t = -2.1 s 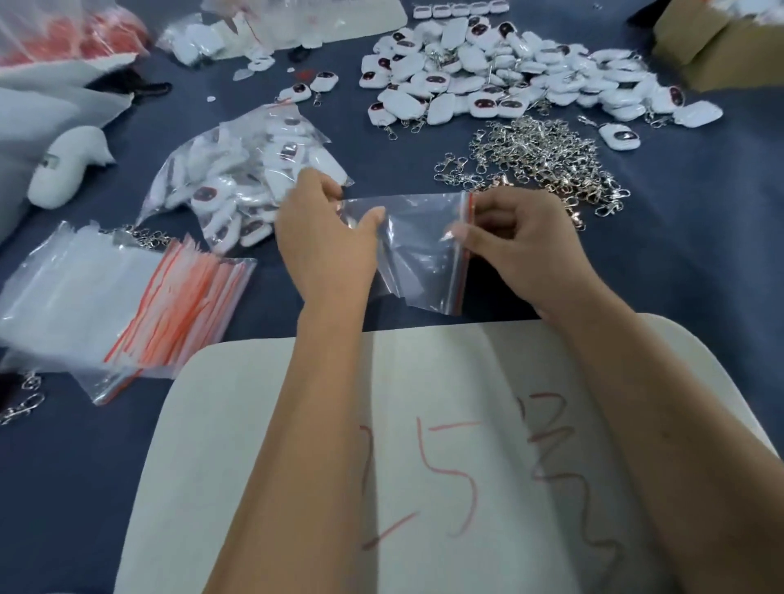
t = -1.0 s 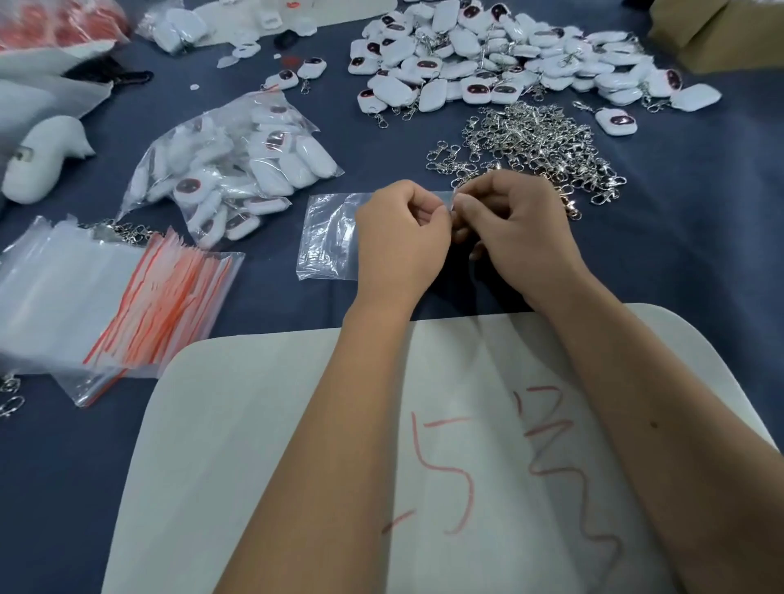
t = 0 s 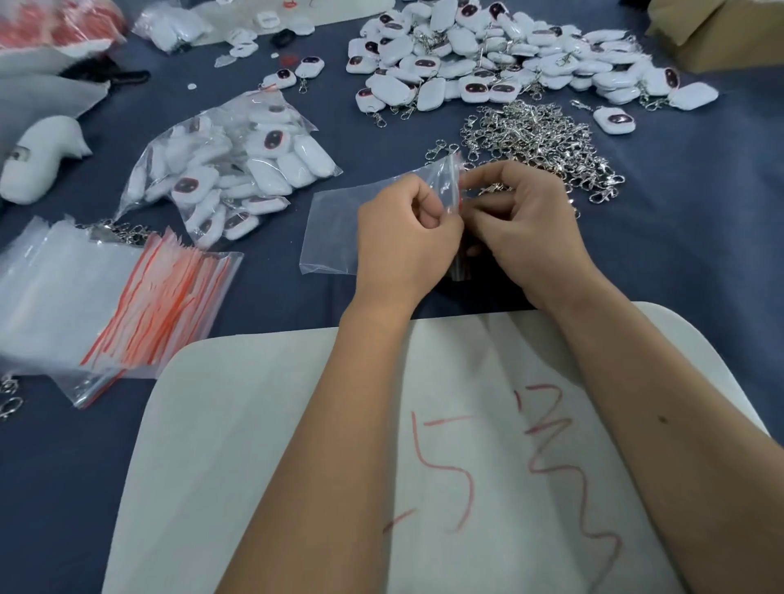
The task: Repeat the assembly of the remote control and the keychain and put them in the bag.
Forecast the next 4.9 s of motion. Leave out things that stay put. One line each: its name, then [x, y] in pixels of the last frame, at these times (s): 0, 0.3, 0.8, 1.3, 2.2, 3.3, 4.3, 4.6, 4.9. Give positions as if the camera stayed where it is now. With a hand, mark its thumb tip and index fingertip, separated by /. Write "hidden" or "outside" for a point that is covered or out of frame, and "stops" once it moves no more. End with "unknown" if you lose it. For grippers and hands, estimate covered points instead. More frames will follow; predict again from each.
small clear zip bag with red seal: [358, 227] [357, 227] [356, 227] [355, 225] [415, 235] [336, 226] [445, 220] [411, 218] [320, 223]
left hand: [443, 218]/[436, 223] [453, 193]/[433, 222] [428, 192]/[425, 219] [428, 201]/[429, 224] [405, 197]/[400, 212] [452, 182]/[421, 202] [425, 188]/[421, 184] [405, 201]/[384, 176] [413, 146]/[393, 174]
right hand: [464, 214]/[460, 192] [453, 218]/[469, 199] [460, 218]/[465, 197] [454, 227]/[467, 198] [472, 189]/[476, 224] [454, 193]/[460, 212] [478, 192]/[463, 188] [466, 196]/[470, 185] [456, 188]/[460, 186]

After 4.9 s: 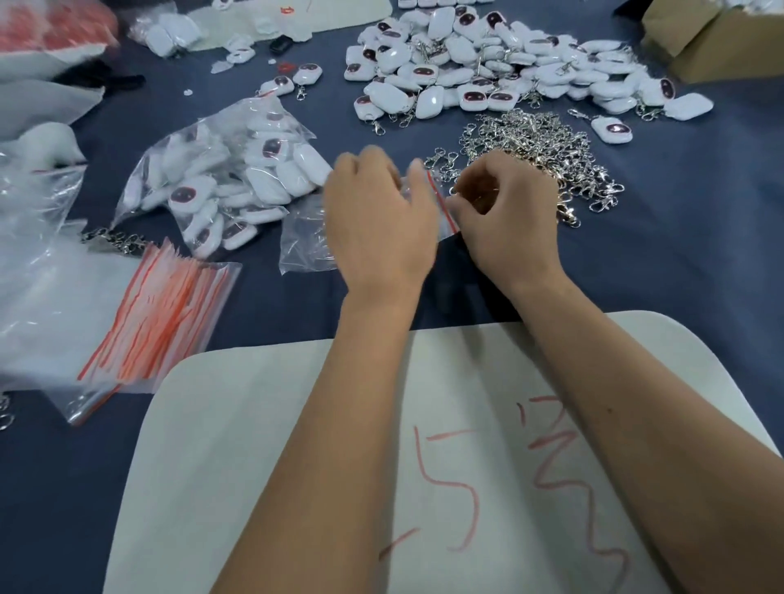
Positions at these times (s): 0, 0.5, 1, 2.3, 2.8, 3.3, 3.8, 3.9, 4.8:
small clear zip bag with red seal: [318, 233] [325, 219] [320, 220] [327, 226] [327, 226] [330, 224] [317, 223] [321, 221] [356, 208]
white remote keychain with red-rimmed buttons: [473, 100] [470, 105] [468, 109] [438, 183] [451, 178] [479, 147] [427, 176] [429, 167] [371, 225]
white remote keychain with red-rimmed buttons: [611, 130] [611, 130] [611, 130] [611, 130] [611, 130] [611, 130] [611, 130] [611, 130] [593, 137]
left hand: [413, 157]/[393, 184] [423, 170]/[401, 198] [413, 159]/[405, 165] [422, 176]/[427, 184] [401, 166]/[408, 185] [415, 204]/[411, 205] [408, 184]/[408, 190] [417, 181]/[414, 189] [462, 173]/[458, 197]
right hand: [456, 198]/[460, 196] [464, 127]/[462, 97] [471, 101]/[461, 93] [446, 186]/[438, 177] [450, 192]/[444, 184] [470, 159]/[472, 161] [430, 194]/[441, 188] [432, 200]/[434, 205] [578, 131]/[555, 122]

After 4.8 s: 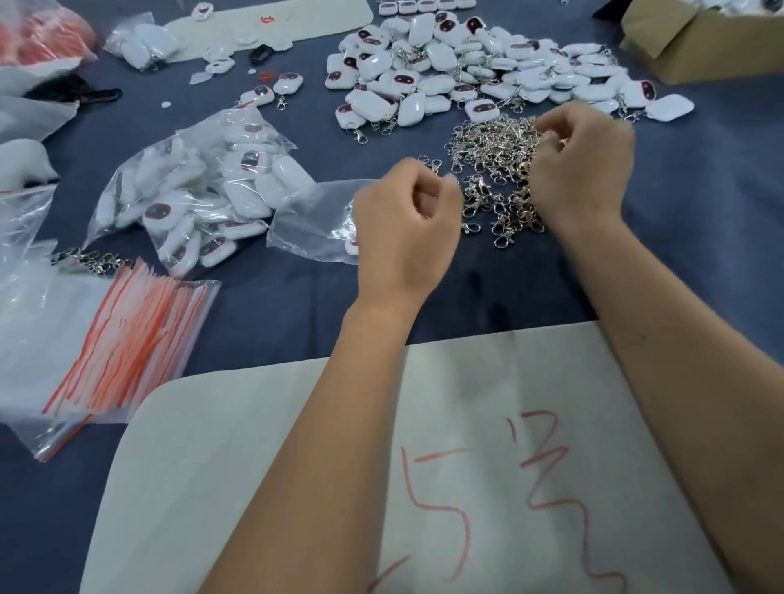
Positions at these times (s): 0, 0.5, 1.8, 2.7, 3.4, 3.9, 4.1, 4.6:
small clear zip bag with red seal: [337, 220] [357, 219] [326, 224] [326, 224] [291, 238] [292, 227] [290, 224] [302, 211]
white remote keychain with red-rimmed buttons: [352, 239] [367, 237] hidden hidden hidden hidden hidden [314, 242]
white remote keychain with red-rimmed buttons: [576, 140] [568, 144] [439, 184] [433, 180] [450, 153] [418, 178] [407, 174] hidden
left hand: [445, 182]/[441, 206] [473, 222]/[472, 227] [424, 185]/[434, 192] [409, 165]/[416, 191] [370, 195]/[368, 204] [378, 180]/[382, 173] [387, 172]/[386, 169] [388, 168]/[389, 175]
right hand: [561, 135]/[538, 126] [574, 161]/[546, 146] [446, 184]/[438, 182] [433, 188]/[426, 181] [455, 161]/[453, 166] [422, 191]/[418, 178] [409, 204]/[417, 210] [455, 144]/[439, 140]

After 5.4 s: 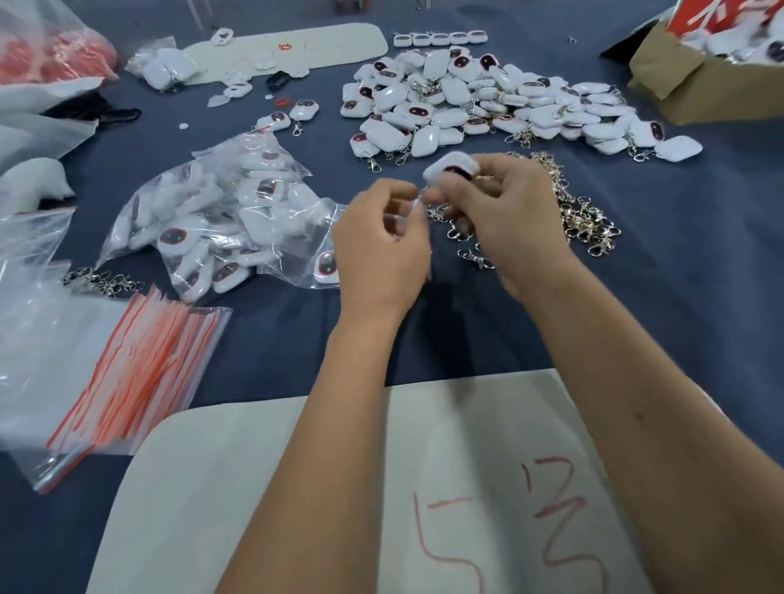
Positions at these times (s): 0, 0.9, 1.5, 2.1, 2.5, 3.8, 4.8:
white remote keychain with red-rimmed buttons: hidden [343, 235] hidden hidden hidden hidden [327, 232]
white remote keychain with red-rimmed buttons: [451, 169] [447, 223] [431, 220] [439, 213] [452, 201] hidden [349, 242]
left hand: [417, 205]/[418, 202] [434, 210]/[430, 218] [425, 215]/[424, 211] [425, 205]/[428, 201] [415, 221]/[404, 222] [399, 213]/[402, 210] [422, 246]/[425, 244]
right hand: [445, 177]/[440, 181] [456, 213]/[432, 214] [444, 228]/[434, 212] [438, 232]/[430, 223] [447, 217]/[442, 213] [424, 240]/[415, 247] [436, 170]/[414, 140]

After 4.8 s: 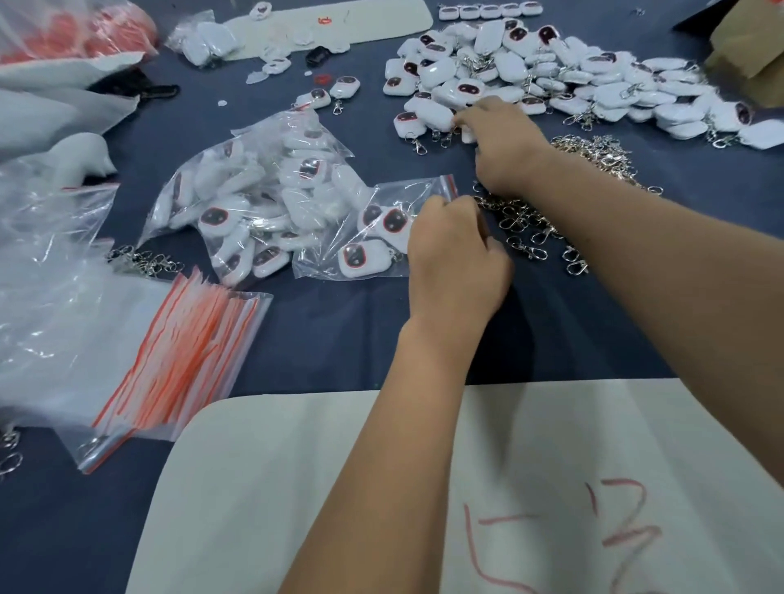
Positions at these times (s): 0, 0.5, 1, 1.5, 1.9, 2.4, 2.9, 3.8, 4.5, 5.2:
small clear zip bag with red seal: [374, 230] [366, 233] [371, 231] [371, 231] [371, 231] [371, 231] [371, 231] [358, 235] [356, 241] [371, 234]
white remote keychain with red-rimmed buttons: [468, 129] [511, 166] [508, 197] [510, 208] [508, 218] [489, 201] [488, 190] [501, 191] hidden hidden
white remote keychain with red-rimmed buttons: [432, 114] [432, 114] [432, 114] [432, 114] [432, 114] [432, 114] [432, 114] [432, 114] [432, 114] [441, 143]
left hand: [475, 237]/[477, 235] [462, 192]/[469, 207] [480, 208]/[467, 179] [513, 228]/[497, 243] [483, 213]/[495, 211] [479, 202]/[475, 201] [471, 191]/[470, 191] [434, 223]/[440, 213] [448, 186]/[455, 177] [454, 208]/[451, 217]
right hand: [486, 155]/[463, 121] [515, 162]/[515, 160] [516, 200]/[529, 173] [515, 196]/[514, 183] [513, 196]/[512, 182] [497, 199]/[493, 182] [489, 199]/[481, 195] [502, 193]/[498, 190] [472, 219]/[458, 181] [461, 174]/[433, 122]

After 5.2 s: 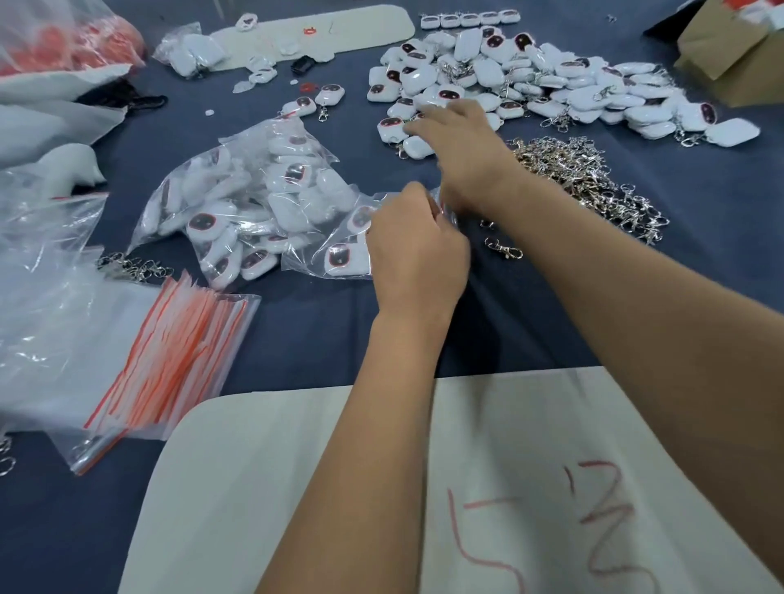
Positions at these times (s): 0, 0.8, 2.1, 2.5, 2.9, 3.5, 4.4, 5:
small clear zip bag with red seal: [355, 235] [357, 235] [357, 235] [357, 235] [356, 235] [344, 235] [370, 230] [364, 227]
white remote keychain with red-rimmed buttons: [360, 219] [358, 219] [358, 219] [358, 219] [357, 219] [364, 217] [376, 215] [360, 211]
white remote keychain with red-rimmed buttons: [419, 146] [482, 208] [469, 200] [472, 195] [484, 191] [476, 174] hidden hidden
white remote keychain with red-rimmed buttons: [392, 129] [392, 129] [392, 129] [392, 129] [392, 129] [392, 129] [392, 129] [447, 152]
left hand: [434, 209]/[432, 217] [444, 187]/[460, 197] [458, 193]/[464, 206] [456, 181]/[466, 200] [460, 218]/[431, 217] [440, 204]/[447, 196] [454, 219]/[455, 224] [440, 234]/[453, 232]
right hand: [443, 176]/[415, 127] [487, 197]/[477, 191] [485, 199]/[472, 171] [473, 209]/[476, 171] [483, 205]/[486, 171] [476, 195]/[473, 178] [439, 137]/[407, 127] [458, 157]/[451, 148]

